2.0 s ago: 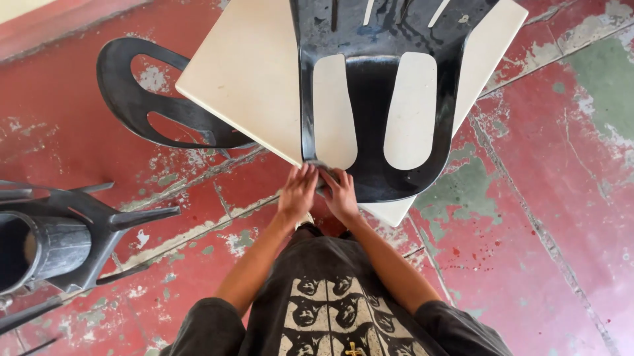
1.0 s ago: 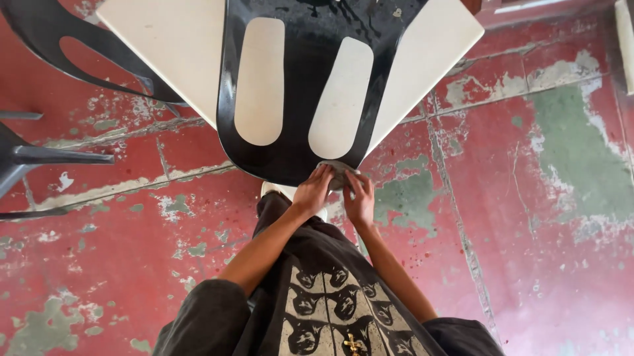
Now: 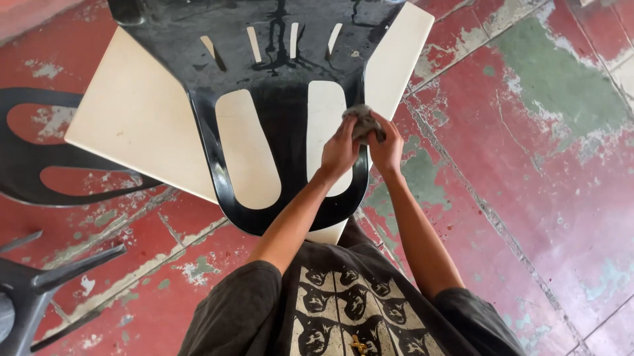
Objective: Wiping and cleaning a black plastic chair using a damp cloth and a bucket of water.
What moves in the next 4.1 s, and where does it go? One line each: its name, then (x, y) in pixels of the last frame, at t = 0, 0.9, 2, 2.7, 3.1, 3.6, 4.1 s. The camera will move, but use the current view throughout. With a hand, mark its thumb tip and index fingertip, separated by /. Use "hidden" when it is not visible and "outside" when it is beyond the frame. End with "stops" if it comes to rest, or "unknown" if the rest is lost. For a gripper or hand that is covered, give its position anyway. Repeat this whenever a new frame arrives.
gray cleaning cloth: (363, 123) (376, 91) (377, 132) (374, 139) (365, 107) (342, 175) (345, 199)
left hand: (358, 140)/(356, 117) (370, 106)/(364, 85) (375, 141)/(369, 123) (366, 147)/(364, 120) (359, 119)/(358, 90) (324, 185)/(341, 165) (330, 213)/(344, 192)
right hand: (373, 136)/(372, 117) (387, 99)/(384, 81) (388, 143)/(387, 126) (381, 147)/(382, 132) (373, 119)/(374, 98) (343, 194)/(346, 177) (354, 212)/(354, 201)

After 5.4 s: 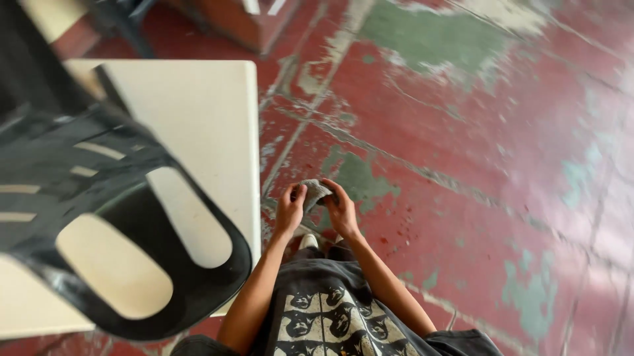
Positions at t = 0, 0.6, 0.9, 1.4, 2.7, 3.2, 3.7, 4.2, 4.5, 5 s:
black plastic chair: (94, 180) (94, 180) (94, 180) (132, 218) (91, 240) (100, 230) (168, 193) (147, 214) (137, 227) (144, 226)
gray cleaning cloth: (314, 194) (306, 136) (291, 148) (149, 141) (130, 161) (123, 161) (93, 183) (218, 187) (176, 193) (201, 190)
left hand: (302, 184)/(306, 185) (298, 143)/(290, 135) (280, 155)/(275, 149) (164, 158)/(141, 162) (169, 145)/(138, 158) (121, 166)/(91, 159) (77, 198)/(54, 190) (231, 186)/(209, 192) (195, 187)/(162, 193) (215, 187)/(194, 188)
right hand: (326, 196)/(324, 179) (315, 134)/(306, 118) (307, 142)/(288, 132) (199, 122)/(169, 115) (159, 114)/(121, 117) (163, 130)/(126, 124) (159, 138)/(136, 135) (169, 170)/(125, 162) (170, 170)/(127, 163) (173, 174)/(130, 164)

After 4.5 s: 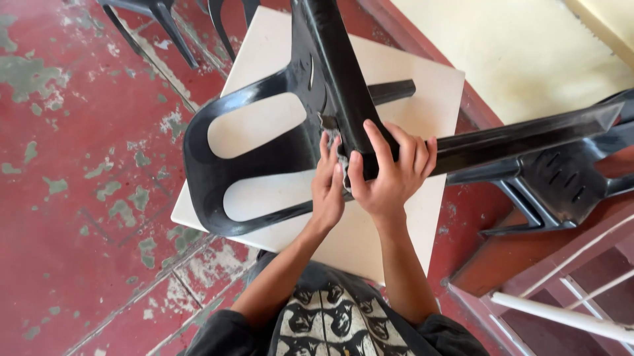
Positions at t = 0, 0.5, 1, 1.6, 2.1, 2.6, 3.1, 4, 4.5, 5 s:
black plastic chair: (319, 121) (318, 126) (308, 128) (313, 109) (319, 110) (323, 110) (322, 112) (307, 111) (310, 111) (314, 121)
gray cleaning cloth: (335, 148) (330, 165) (326, 160) (328, 135) (336, 126) (332, 167) (328, 156) (325, 160) (327, 134) (334, 152)
left hand: (336, 163)/(337, 139) (331, 177)/(333, 160) (327, 168)/(327, 153) (339, 147)/(341, 133) (336, 148)/(325, 121) (333, 174)/(331, 164) (333, 164)/(331, 146) (322, 156)/(325, 152) (330, 135)/(326, 118) (339, 172)/(338, 146)
right hand: (356, 152)/(368, 126) (353, 154)/(367, 127) (345, 143)/(363, 121) (351, 137)/(365, 113) (352, 136)/(360, 107) (351, 137)/(359, 109) (350, 138)/(357, 111) (349, 139)/(354, 112) (353, 139)/(356, 113) (355, 143)/(357, 116)

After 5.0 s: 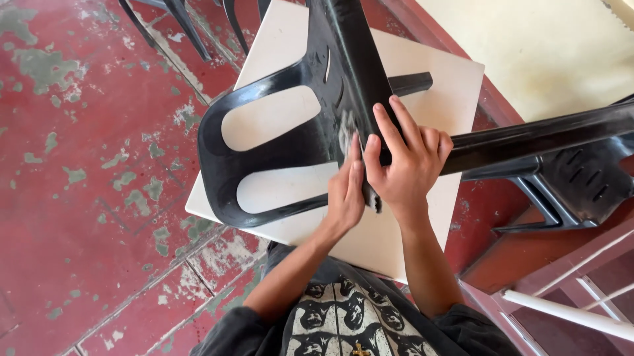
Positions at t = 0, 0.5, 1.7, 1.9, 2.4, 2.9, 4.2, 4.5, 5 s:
black plastic chair: (335, 109) (338, 121) (340, 143) (327, 121) (307, 107) (297, 102) (299, 104) (305, 104) (306, 107)
gray cleaning cloth: (352, 143) (352, 170) (337, 166) (350, 141) (337, 148) (325, 70) (329, 99) (314, 119) (315, 52)
left hand: (356, 163)/(355, 137) (349, 169)/(350, 151) (340, 156)/(340, 144) (344, 136)/(329, 122) (338, 150)/(336, 144) (343, 100)/(336, 77) (341, 119)/(328, 98) (317, 127)/(308, 113) (331, 75)/(318, 49)
right hand: (375, 134)/(379, 105) (376, 126)/(375, 100) (381, 152)/(383, 124) (381, 146)/(384, 121) (384, 142)/(390, 123) (356, 125)/(366, 107) (360, 127)/(366, 101) stops

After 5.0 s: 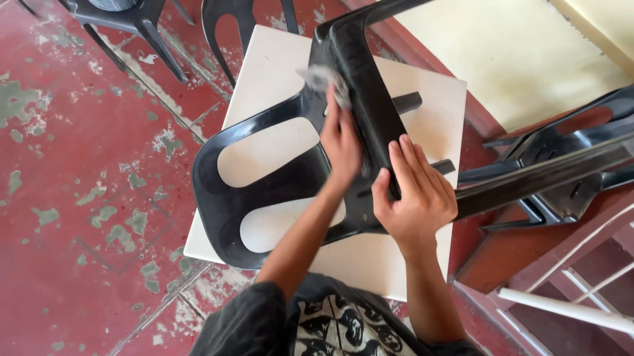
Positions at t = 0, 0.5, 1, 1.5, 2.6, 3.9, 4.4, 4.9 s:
black plastic chair: (332, 148) (337, 141) (323, 154) (334, 158) (340, 160) (333, 153) (335, 153) (339, 142)
gray cleaning cloth: (327, 84) (323, 64) (338, 120) (362, 51) (310, 97) (318, 138) (315, 157) (298, 73)
left hand: (343, 106)/(329, 81) (339, 89)/(328, 65) (348, 143)/(341, 119) (358, 93)/(370, 73) (312, 96)/(302, 84) (311, 133)/(305, 130) (320, 163)/(310, 152) (309, 85)/(299, 74)
right hand: (392, 164)/(396, 140) (391, 149)/(393, 140) (370, 160)/(383, 127) (368, 162)/(382, 126) (367, 166)/(380, 125) (372, 166)/(380, 125) (370, 171)/(369, 131) (373, 164)/(370, 123)

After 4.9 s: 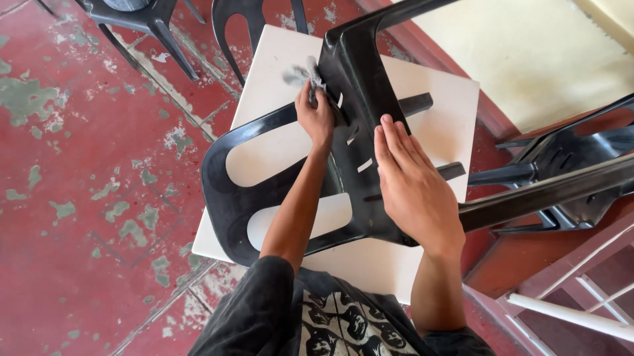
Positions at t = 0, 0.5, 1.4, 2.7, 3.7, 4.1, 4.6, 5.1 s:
black plastic chair: (347, 146) (346, 152) (344, 154) (342, 158) (360, 154) (365, 169) (365, 170) (361, 162)
gray cleaning cloth: (307, 77) (331, 112) (325, 161) (310, 175) (363, 132) (366, 44) (370, 55) (352, 212)
left hand: (317, 90)/(308, 78) (341, 127)/(329, 117) (320, 174)/(320, 156) (306, 196)/(310, 179) (367, 152)/(365, 136) (377, 79)/(378, 64) (365, 70)/(364, 52) (352, 191)/(351, 177)
right hand: (379, 168)/(377, 128) (381, 169)/(376, 130) (383, 168)/(378, 131) (385, 166)/(379, 137) (427, 167)/(418, 145) (431, 171)/(437, 138) (434, 186)/(448, 139) (421, 154)/(438, 132)

